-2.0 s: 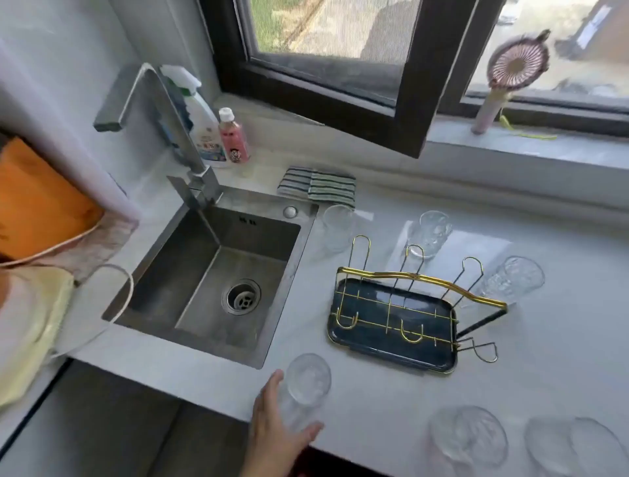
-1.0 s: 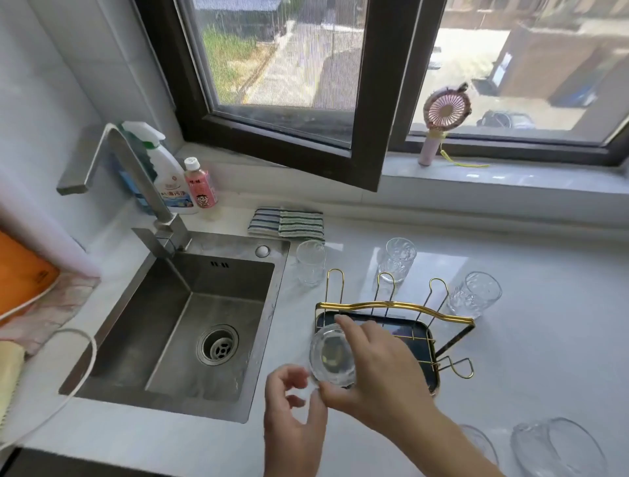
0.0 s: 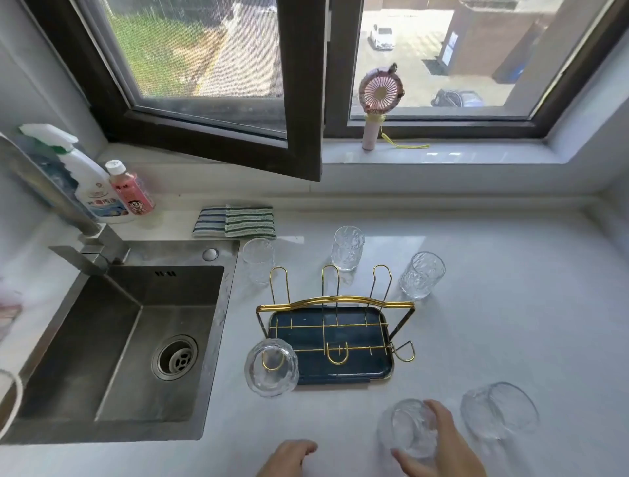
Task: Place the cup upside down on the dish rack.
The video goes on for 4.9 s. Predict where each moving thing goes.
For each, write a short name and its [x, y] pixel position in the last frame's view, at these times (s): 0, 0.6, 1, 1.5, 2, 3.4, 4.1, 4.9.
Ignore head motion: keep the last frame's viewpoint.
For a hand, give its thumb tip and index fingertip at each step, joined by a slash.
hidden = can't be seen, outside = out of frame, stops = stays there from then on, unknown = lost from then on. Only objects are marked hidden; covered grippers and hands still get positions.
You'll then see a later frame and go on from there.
clear glass cup: [409, 429] [333, 361] [332, 353] [332, 356] [331, 357] [328, 348] stops
clear glass cup: [498, 411] [498, 411] [498, 411] [498, 411] [487, 397] [402, 351] stops
patterned clear glass cup: [422, 275] [422, 275] [422, 275] [422, 275] [422, 275] [423, 273] [416, 219] [379, 278]
left hand: [310, 448]/[290, 426] [340, 400]/[319, 329] [338, 371]/[317, 323] [345, 379]/[312, 312] [347, 386]/[312, 321] [292, 353]/[260, 308] [419, 221]/[388, 195] [397, 281]/[382, 246]
right hand: [390, 471]/[413, 415] [368, 367]/[354, 372] [429, 387]/[417, 393] [460, 464]/[512, 458] [466, 424]/[498, 385] [410, 284]/[444, 256] [421, 234]/[406, 215] [441, 264]/[424, 263]

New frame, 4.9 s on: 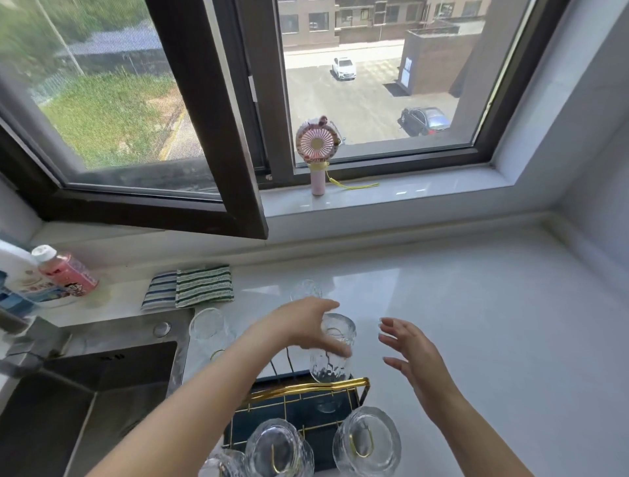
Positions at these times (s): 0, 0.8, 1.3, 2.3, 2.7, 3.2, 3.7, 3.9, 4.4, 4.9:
clear glass cup: [222, 465] [222, 465] [222, 465] [222, 465] [222, 465] [222, 465] [222, 465] [222, 465] [222, 465] outside
patterned clear glass cup: [307, 292] [302, 265] [273, 305] [277, 361] stops
clear glass cup: [211, 331] hidden hidden [212, 327] [216, 298] [216, 317] [209, 371] [216, 369] stops
left hand: [351, 349]/[337, 303] [309, 267]/[287, 254] [225, 301]/[226, 284] [236, 336]/[192, 306] [224, 291]/[204, 283] [191, 324]/[170, 291] [226, 381]/[206, 338] [230, 383]/[205, 344] outside/[180, 450] outside/[196, 457]
right hand: [394, 324]/[379, 321] [399, 323]/[400, 312] [262, 316]/[277, 268] [303, 335]/[319, 293] [294, 323]/[312, 282] [200, 331]/[230, 280] [195, 356]/[222, 304] [247, 332]/[261, 305] [234, 469]/[244, 429] outside/[214, 434]

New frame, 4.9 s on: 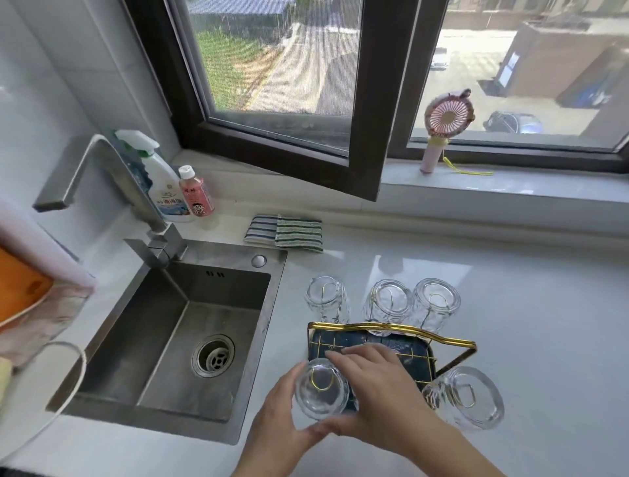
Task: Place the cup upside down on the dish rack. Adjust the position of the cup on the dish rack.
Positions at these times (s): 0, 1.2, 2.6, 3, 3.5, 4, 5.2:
clear glass cup: [376, 378] [376, 378] [383, 388] [383, 388] [382, 389] [382, 388] [372, 386]
left hand: [339, 430]/[310, 360] [338, 433]/[298, 341] [381, 426]/[366, 369] [380, 432]/[367, 373] [380, 425]/[367, 367] [387, 419]/[372, 363] [488, 453]/[461, 366]
right hand: [315, 430]/[325, 347] [349, 431]/[368, 325] [372, 435]/[390, 362] [373, 435]/[392, 358] [372, 432]/[389, 352] [374, 434]/[391, 355] [452, 436]/[473, 368]

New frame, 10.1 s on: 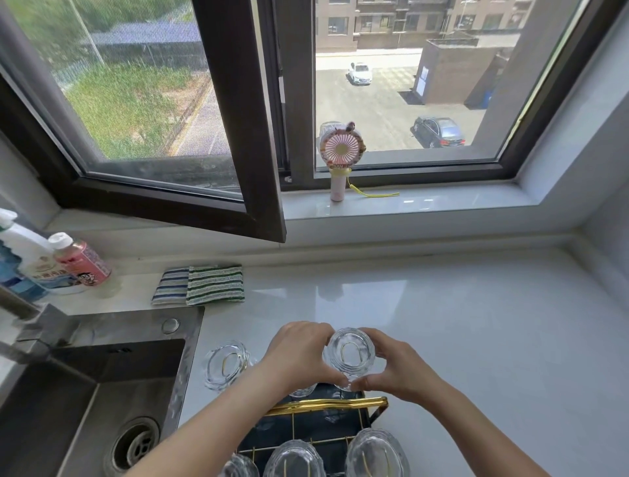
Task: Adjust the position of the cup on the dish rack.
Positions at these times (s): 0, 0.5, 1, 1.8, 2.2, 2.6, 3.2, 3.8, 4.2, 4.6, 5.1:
patterned clear glass cup: [349, 357] [348, 358] [317, 366] stops
patterned clear glass cup: [302, 389] [302, 389] [302, 389] [288, 359] [286, 358] [287, 358] [287, 358] [287, 359] [253, 384] stops
left hand: [354, 379]/[336, 342] [351, 378]/[334, 340] [293, 384]/[286, 323] [294, 379]/[290, 338] [293, 379]/[288, 340] [293, 379]/[289, 341] [290, 377]/[291, 339] [289, 379]/[289, 333] [208, 369]/[206, 329] [239, 397]/[228, 370] [241, 398]/[236, 360]
right hand: [346, 389]/[347, 333] [345, 390]/[346, 334] [317, 389]/[317, 312] [292, 386]/[295, 328] [291, 383]/[296, 324] [291, 385]/[296, 327] [289, 383]/[296, 326] [287, 386]/[296, 325] [245, 386]/[261, 314] [234, 386]/[245, 333] [236, 389]/[248, 341]

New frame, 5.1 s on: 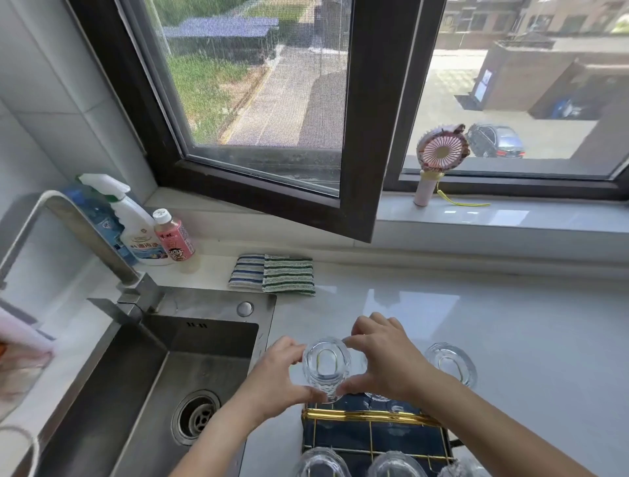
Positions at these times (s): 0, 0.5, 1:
left hand: [332, 395]/[322, 355] [330, 387]/[323, 342] [329, 390]/[324, 346]

